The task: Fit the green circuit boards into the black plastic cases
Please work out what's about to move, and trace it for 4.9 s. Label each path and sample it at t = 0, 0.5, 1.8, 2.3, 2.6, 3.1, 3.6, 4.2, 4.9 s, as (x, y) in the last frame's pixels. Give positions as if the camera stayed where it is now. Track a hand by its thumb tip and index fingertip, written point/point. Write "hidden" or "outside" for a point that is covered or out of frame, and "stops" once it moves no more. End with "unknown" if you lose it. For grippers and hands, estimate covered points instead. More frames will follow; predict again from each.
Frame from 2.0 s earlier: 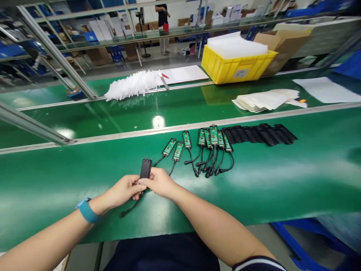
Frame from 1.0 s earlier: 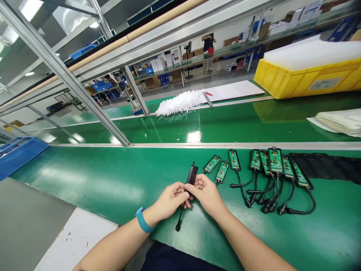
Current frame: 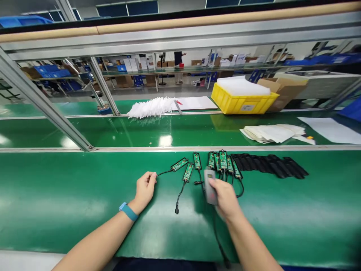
assembled black case with cable: (210, 187) (304, 201) hidden hidden hidden hidden hidden hidden hidden
green circuit board in black shell with cable: (179, 164) (177, 164) (155, 170) (150, 166) (152, 167) (151, 166) (158, 175) (161, 176) (157, 179)
black plastic case cover: hidden hidden hidden (170, 174) (168, 179) (161, 180) (163, 179) (162, 178) (158, 182)
left hand: (155, 175)/(157, 179) (175, 170)/(173, 164) (157, 175)/(157, 172) (152, 174)/(153, 170) (153, 174)/(155, 171) (152, 173)/(153, 169) (156, 181)/(159, 175) (153, 183)/(159, 175) (152, 183)/(154, 185)
right hand: (208, 178)/(209, 188) (304, 193)/(310, 203) unknown

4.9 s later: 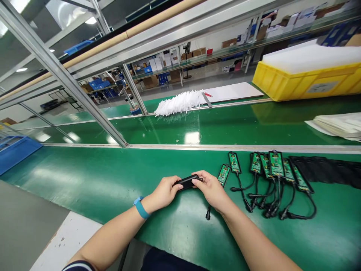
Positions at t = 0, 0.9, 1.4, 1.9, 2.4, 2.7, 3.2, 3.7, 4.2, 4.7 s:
green circuit board in black shell with cable: (188, 181) (188, 183) (189, 182) (177, 172) (179, 178) (179, 179) (181, 180) (179, 181) (176, 186) (176, 186)
black plastic case cover: (188, 184) (188, 183) (189, 182) (178, 171) (180, 176) (180, 178) (182, 179) (180, 181) (176, 186) (176, 186)
left hand: (182, 184)/(184, 186) (189, 196)/(187, 192) (189, 192)/(192, 185) (179, 175)/(181, 176) (186, 185)/(186, 180) (186, 187)/(185, 181) (187, 187)/(186, 182) (174, 176)/(177, 174) (173, 179)/(178, 173) (177, 183)/(177, 174)
right hand: (192, 179)/(192, 176) (189, 181)/(191, 180) (189, 183)/(190, 183) (190, 183)/(189, 188) (183, 189)/(187, 191) (184, 191)/(190, 196) (187, 192)/(182, 186) (187, 190)/(184, 187) (181, 187)/(185, 197) (180, 190)/(185, 195)

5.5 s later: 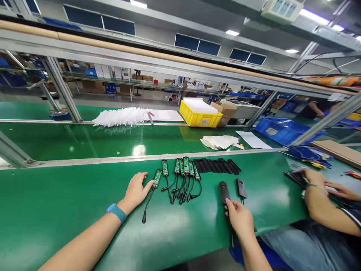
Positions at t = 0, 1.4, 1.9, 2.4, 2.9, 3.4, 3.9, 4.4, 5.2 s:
green circuit board in black shell with cable: (225, 193) (220, 176) stops
black plastic case cover: (225, 193) (218, 174) stops
green circuit board in black shell with cable: (157, 178) (134, 179) (133, 176) (123, 173) (121, 173) (123, 175) (122, 178) (128, 184) (129, 184)
black plastic case cover: hidden (202, 171) (189, 181) (170, 196) (138, 182) (140, 182) (129, 187) stops
left hand: (152, 182)/(148, 175) (130, 184)/(133, 178) (129, 182)/(130, 175) (118, 180)/(121, 175) (118, 179)/(119, 175) (118, 178)/(123, 177) (118, 183)/(122, 175) (122, 189)/(127, 179) (122, 190)/(127, 180)
right hand: (224, 197)/(224, 201) (202, 175)/(207, 177) unknown

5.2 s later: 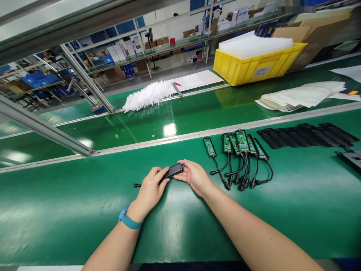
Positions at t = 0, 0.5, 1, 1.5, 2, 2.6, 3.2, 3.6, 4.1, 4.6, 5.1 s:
green circuit board in black shell with cable: (172, 171) (172, 172) (168, 172) (168, 172) (169, 174) (174, 177) (172, 175) (174, 176) (171, 172) (168, 171) (201, 174)
black plastic case cover: (174, 173) (173, 174) (169, 174) (169, 173) (169, 174) (174, 177) (172, 175) (174, 176) (171, 172) (168, 171) (201, 174)
left hand: (167, 179)/(170, 168) (167, 179)/(170, 168) (166, 177)/(168, 172) (164, 176)/(167, 175) (167, 176)/(168, 179) (173, 177)/(178, 180) (175, 182)/(177, 183) (176, 184)/(178, 183) (173, 181)/(178, 181) (165, 171)/(174, 181) (181, 190)/(181, 193)
right hand: (183, 161)/(179, 162) (179, 163)/(179, 165) (175, 168)/(174, 164) (175, 170)/(174, 166) (175, 165)/(175, 160) (176, 164)/(177, 166) (171, 171)/(173, 164) (174, 170)/(176, 169) (173, 166)/(174, 173) (173, 167)/(174, 174) (201, 173)/(202, 175)

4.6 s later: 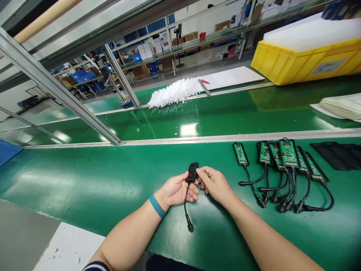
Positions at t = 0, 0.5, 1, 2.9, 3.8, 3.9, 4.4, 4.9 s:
green circuit board in black shell with cable: (192, 173) (234, 184) outside hidden hidden hidden hidden hidden
black plastic case cover: (192, 173) (234, 184) outside hidden hidden hidden hidden hidden
green circuit board in black shell with cable: (240, 154) (240, 154) (240, 154) (178, 160) (177, 159) (181, 161) (183, 165) (182, 166)
left hand: (189, 172)/(198, 185) (206, 196)/(205, 199) (242, 184)/(246, 170) (183, 165)/(179, 166) (170, 157)/(176, 158) (175, 159)/(180, 161) (182, 168)/(182, 173) (192, 178)/(193, 171)
right hand: (198, 170)/(198, 177) (235, 184)/(234, 185) outside unknown

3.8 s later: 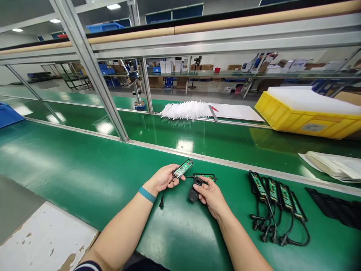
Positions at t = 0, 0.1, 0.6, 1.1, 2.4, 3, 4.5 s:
green circuit board in black shell with cable: (182, 169) (185, 172) (186, 176) stops
left hand: (178, 165)/(182, 168) (182, 168)/(185, 172) (186, 178)/(184, 183) (194, 189)/(195, 183) (199, 197)/(200, 186) (201, 195)/(200, 185) (198, 192)/(196, 188)
right hand: (194, 183)/(199, 178) (197, 184)/(202, 180) (200, 186)/(203, 182) (198, 187)/(201, 180) (198, 189)/(199, 191) (198, 188)/(203, 188) (203, 185)/(201, 186)

